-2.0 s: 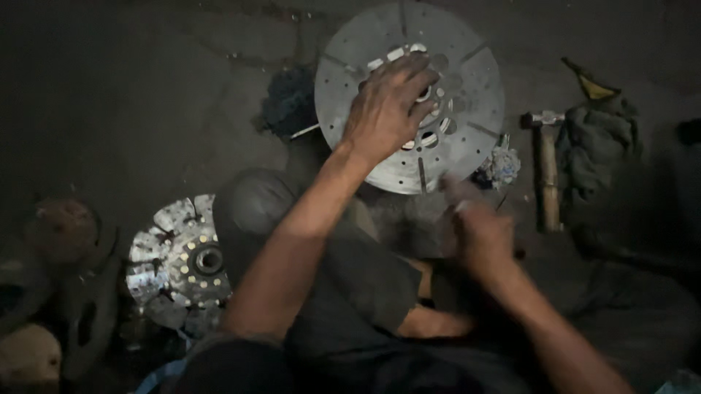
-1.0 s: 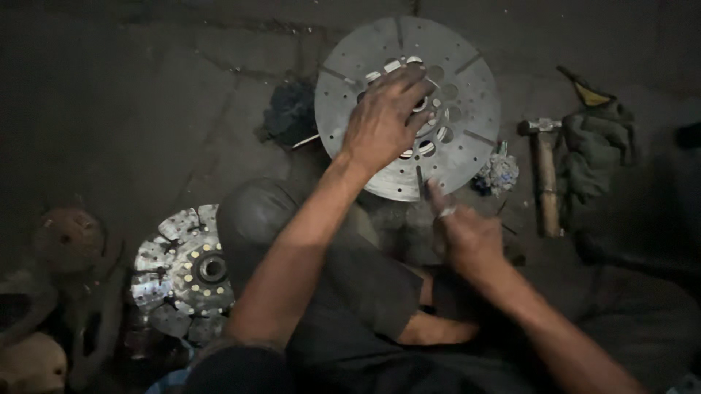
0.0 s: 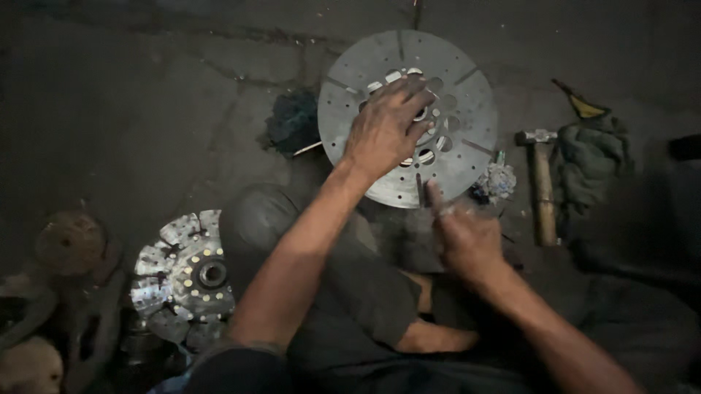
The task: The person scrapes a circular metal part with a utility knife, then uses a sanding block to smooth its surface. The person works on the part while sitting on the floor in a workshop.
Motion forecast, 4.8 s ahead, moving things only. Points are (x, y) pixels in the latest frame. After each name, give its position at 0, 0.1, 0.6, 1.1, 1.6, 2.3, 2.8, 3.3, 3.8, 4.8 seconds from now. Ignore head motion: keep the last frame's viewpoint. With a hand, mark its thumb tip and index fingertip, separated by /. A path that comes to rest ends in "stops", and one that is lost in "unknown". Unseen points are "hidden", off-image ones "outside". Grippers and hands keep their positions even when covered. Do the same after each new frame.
green utility knife: hidden hidden hidden hidden (479, 176) hidden hidden hidden (474, 169) (476, 230)
right hand: (448, 218)/(433, 179) (452, 208)/(449, 168) (449, 207)/(446, 169) (449, 213)/(441, 173) (476, 191)/(469, 160) (465, 204)/(448, 167) (465, 201)/(450, 164) (471, 204)/(462, 159) (473, 194)/(463, 155) (479, 220)/(464, 196)

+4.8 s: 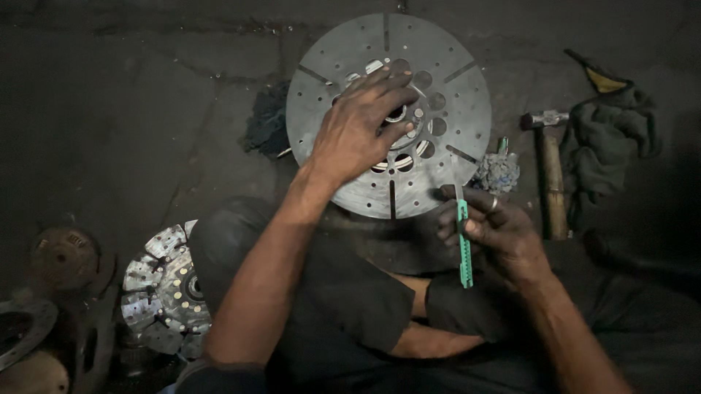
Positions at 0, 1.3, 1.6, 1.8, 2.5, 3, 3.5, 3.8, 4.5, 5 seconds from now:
large slotted grey metal clutch disc: (389, 116) hidden (427, 130) (435, 128) (411, 118) (407, 114) (409, 114) (407, 114) (407, 109) (410, 108)
green utility knife: (463, 235) (380, 312) (384, 295) (379, 304) (347, 301) (311, 297) (300, 332) (323, 281) (316, 263) (334, 254)
right hand: (466, 225)/(451, 197) (395, 320)/(362, 294) (388, 306)/(382, 283) (375, 304)/(384, 282) (340, 300)/(344, 282) (343, 325)/(312, 298) (314, 343)/(307, 328) (331, 284)/(327, 271) (321, 272)/(316, 261) (337, 262)/(335, 247)

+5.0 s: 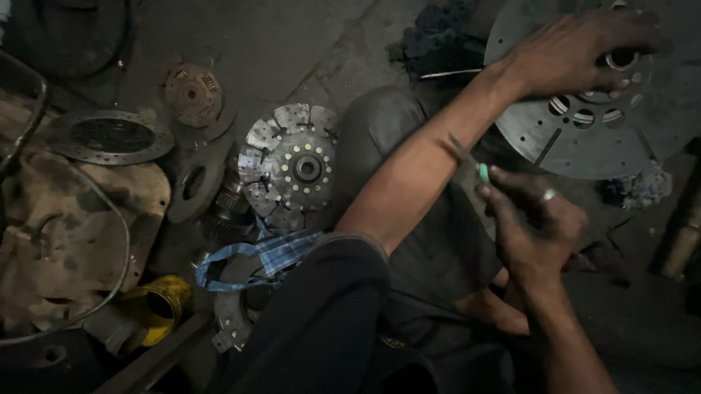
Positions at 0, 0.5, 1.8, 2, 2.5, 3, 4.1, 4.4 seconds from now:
green utility knife: (487, 181) (443, 220) (529, 242) (547, 237) (576, 231) (563, 231) (618, 223) (637, 207)
left hand: (634, 77)/(666, 39) (635, 81)/(674, 42) (611, 96)/(653, 45) stops
right hand: (486, 190)/(493, 174) (449, 219)/(449, 222) (537, 254)/(519, 246) (556, 247)/(543, 238) (593, 237)/(565, 248) (572, 240)/(549, 246) (625, 224)/(600, 213) (639, 213)/(657, 186)

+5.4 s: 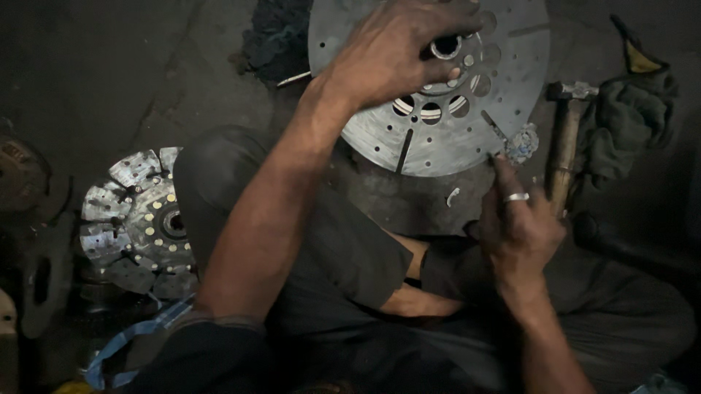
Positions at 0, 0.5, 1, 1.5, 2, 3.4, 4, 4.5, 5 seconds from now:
green utility knife: (494, 175) (497, 172) (490, 179) (485, 179) (465, 192) (472, 186) (483, 194) (493, 198) (494, 195)
right hand: (486, 193)/(494, 165) (484, 209)/(492, 167) (486, 203)/(488, 169) (475, 201)/(481, 166) (468, 210)/(461, 170) (476, 202)/(482, 177) (478, 228)/(489, 177) (491, 212)/(500, 184) (493, 204)/(514, 153)

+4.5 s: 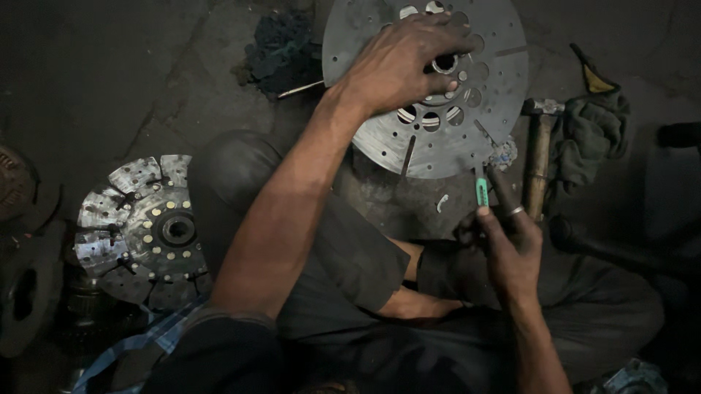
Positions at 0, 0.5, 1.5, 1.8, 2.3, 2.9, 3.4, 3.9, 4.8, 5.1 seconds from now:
green utility knife: (483, 200) (486, 196) (467, 185) (481, 178) (473, 159) (467, 161) (472, 161) (472, 160) (473, 156) (462, 159)
right hand: (482, 212)/(488, 187) (485, 204)/(503, 157) (478, 208)/(477, 166) (477, 206)/(484, 158) (476, 192)/(474, 144) (469, 187)/(469, 140) (469, 189)/(471, 140) (470, 192)/(470, 141) (473, 183)/(475, 141) (458, 193)/(460, 145)

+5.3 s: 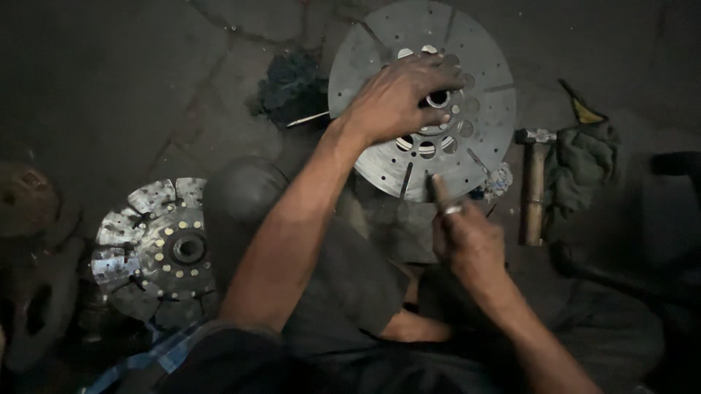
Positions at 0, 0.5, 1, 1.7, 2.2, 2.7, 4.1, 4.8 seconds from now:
green utility knife: (435, 198) (426, 204) (433, 200) (443, 186) (436, 191) (428, 199) (426, 197) (429, 214)
right hand: (445, 221)/(441, 175) (438, 223)/(430, 180) (448, 230)/(435, 180) (446, 221)/(441, 174) (439, 218)/(436, 174) (440, 222)/(433, 180) (431, 219)/(430, 176) (432, 232)/(435, 191)

